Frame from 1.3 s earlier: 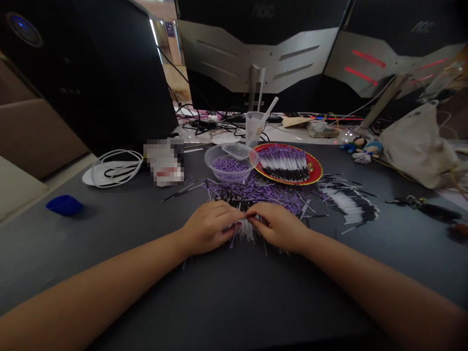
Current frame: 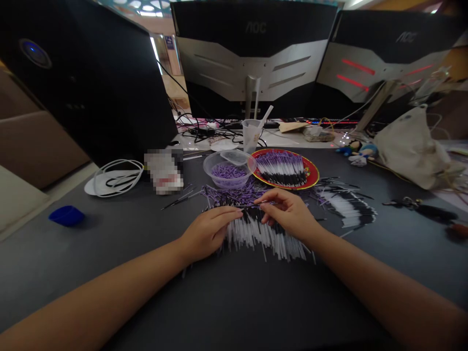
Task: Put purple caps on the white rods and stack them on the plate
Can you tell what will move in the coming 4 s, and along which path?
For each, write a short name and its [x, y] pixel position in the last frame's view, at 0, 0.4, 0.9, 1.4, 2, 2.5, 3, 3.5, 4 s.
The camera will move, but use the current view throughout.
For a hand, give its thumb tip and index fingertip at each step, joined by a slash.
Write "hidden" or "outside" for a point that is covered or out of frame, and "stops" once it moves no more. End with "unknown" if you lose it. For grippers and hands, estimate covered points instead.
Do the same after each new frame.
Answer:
white rod with black tip: [242, 210] [242, 209] [241, 210] [241, 211] [241, 211] [241, 211] [241, 214] [237, 208] [247, 225]
left hand: [225, 223]/[243, 215] [223, 221]/[242, 213] [224, 224]/[242, 216] [225, 222]/[242, 216] [224, 222]/[242, 217] [224, 222]/[240, 217] [229, 222]/[240, 213] [221, 204]/[225, 201] [238, 231]/[249, 221]
right hand: [260, 206]/[260, 203] [270, 200]/[270, 199] [267, 203]/[266, 202] [268, 201]/[267, 201] [269, 201]/[268, 200] [271, 201]/[270, 200] [257, 217]/[252, 205] [263, 220]/[252, 213] [250, 234]/[250, 240]

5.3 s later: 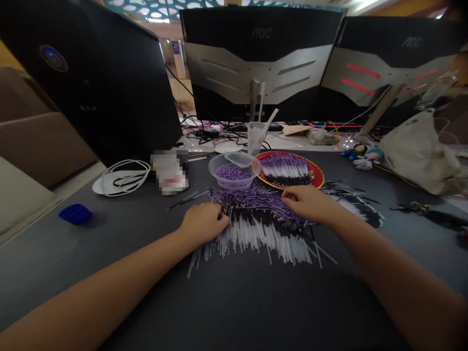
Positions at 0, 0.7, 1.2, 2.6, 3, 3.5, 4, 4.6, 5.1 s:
white rod with black tip: hidden hidden [221, 207] [247, 220] [248, 222] [249, 225] [249, 239] [247, 224] [248, 227]
left hand: [224, 216]/[217, 221] [221, 213]/[217, 219] [222, 202]/[220, 208] [239, 226]/[238, 225] [240, 228]/[240, 226] [243, 233]/[244, 228] [242, 240]/[237, 244] [237, 229]/[242, 225] [237, 231]/[244, 225]
right hand: [284, 199]/[283, 202] [285, 205]/[284, 206] [281, 210]/[285, 214] [264, 216]/[268, 213] [267, 216]/[267, 214] [261, 224]/[259, 222] [259, 242]/[256, 245] [270, 214]/[266, 212] [282, 201]/[281, 202]

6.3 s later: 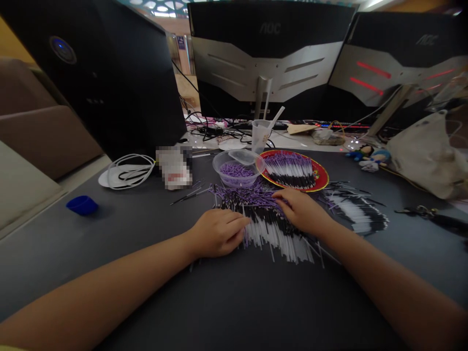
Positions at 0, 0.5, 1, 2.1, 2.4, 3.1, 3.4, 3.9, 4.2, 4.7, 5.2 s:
white rod with black tip: [249, 220] [246, 221] [241, 219] [252, 212] [252, 211] [254, 206] [254, 217] [264, 214] [295, 168] [302, 171] hidden
small purple cap: [275, 198] [250, 219] hidden hidden hidden hidden hidden hidden hidden hidden hidden
left hand: [241, 231]/[251, 222] [250, 225]/[249, 220] [244, 221]/[241, 219] [237, 226]/[252, 218] [236, 226]/[253, 218] [233, 206]/[237, 203] [239, 217]/[247, 210] [242, 218]/[239, 213] [231, 211]/[221, 213] [225, 209]/[220, 214] [224, 206]/[220, 212]
right hand: [279, 201]/[272, 199] [258, 221]/[250, 222] [263, 215]/[258, 214] [283, 192]/[283, 191] [278, 197]/[279, 196] [278, 211]/[277, 212] [268, 229]/[263, 227] [268, 213]/[270, 223] [296, 163]/[295, 168] [300, 165]/[300, 167] [277, 203]/[274, 202]

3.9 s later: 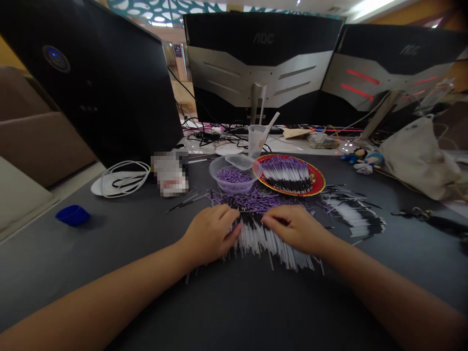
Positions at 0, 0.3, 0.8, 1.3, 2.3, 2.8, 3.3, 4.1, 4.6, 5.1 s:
white rod with black tip: [262, 220] [292, 172] [299, 175] hidden hidden hidden hidden hidden hidden hidden
white rod with black tip: hidden hidden hidden hidden [227, 205] [234, 214] [248, 219] [249, 223] [250, 228] [247, 237]
left hand: [240, 225]/[237, 220] [229, 218]/[218, 220] [223, 215]/[217, 221] [222, 212]/[217, 219] [229, 211]/[230, 202] [229, 217]/[238, 210] [236, 225]/[240, 221] [239, 233]/[245, 226] [237, 234]/[240, 231] [241, 238]/[237, 240]
right hand: [266, 219]/[269, 230] [293, 167]/[292, 172] [297, 169]/[297, 171] [275, 209]/[272, 208] [271, 211]/[269, 211] [270, 212]/[268, 213] [258, 222]/[258, 221] [261, 220]/[263, 218] [261, 235]/[254, 231] [255, 238]/[254, 245]

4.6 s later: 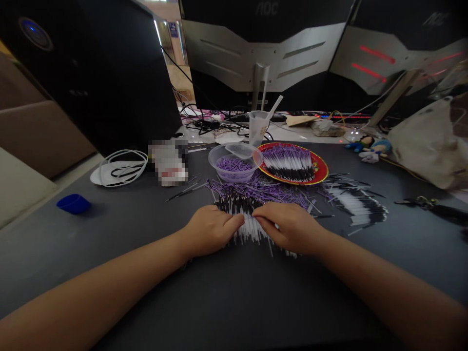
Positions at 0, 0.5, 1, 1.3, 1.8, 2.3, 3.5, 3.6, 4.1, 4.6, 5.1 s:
white rod with black tip: [249, 216] [246, 225] [246, 211] [243, 210] [245, 214] [239, 216] [240, 218] [240, 219] [238, 219] [240, 215] [242, 216]
small purple cap: hidden hidden hidden hidden hidden hidden hidden hidden [269, 184] [249, 211] [245, 214]
left hand: [236, 222]/[239, 220] [239, 226]/[236, 228] [235, 212]/[239, 208] [236, 216]/[243, 212] [237, 223]/[246, 216] [238, 223]/[244, 214] [240, 225]/[246, 218] [240, 226]/[246, 219] [235, 222]/[243, 220] [242, 222]/[245, 212] [240, 222]/[242, 221]
right hand: [260, 223]/[252, 219] [253, 226]/[253, 232] [279, 191]/[269, 188] [278, 193]/[269, 193] [278, 188]/[273, 188] [282, 187]/[273, 183] [274, 195]/[273, 196] [274, 197]/[275, 198] [274, 192]/[267, 186] [257, 216]/[249, 213] [252, 220]/[244, 216]

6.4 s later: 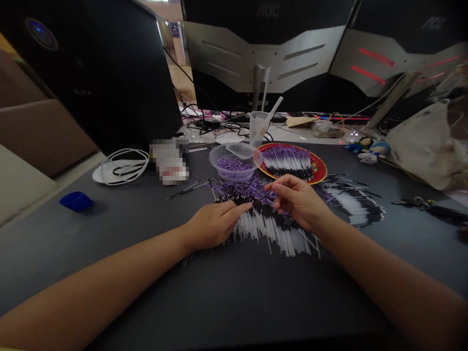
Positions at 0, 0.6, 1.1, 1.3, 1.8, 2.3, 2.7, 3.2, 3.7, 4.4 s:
white rod with black tip: [250, 204] [248, 203] [249, 203] [250, 205] [249, 223] [245, 209] [246, 214] [285, 167] [286, 163] hidden
left hand: [236, 218]/[250, 206] [234, 218]/[249, 204] [234, 219]/[249, 204] [234, 220]/[249, 206] [243, 230]/[249, 222] [235, 202]/[236, 198] [240, 205]/[237, 202] [233, 206]/[230, 209] [230, 205]/[222, 209] [235, 211]/[226, 213]
right hand: [271, 185]/[275, 188] [273, 187]/[273, 187] [273, 187]/[274, 188] [269, 193]/[269, 193] [250, 227]/[254, 227] [256, 221]/[249, 218] [251, 224]/[252, 229] [283, 167]/[283, 171] [285, 158]/[288, 161] [249, 215]/[247, 213]

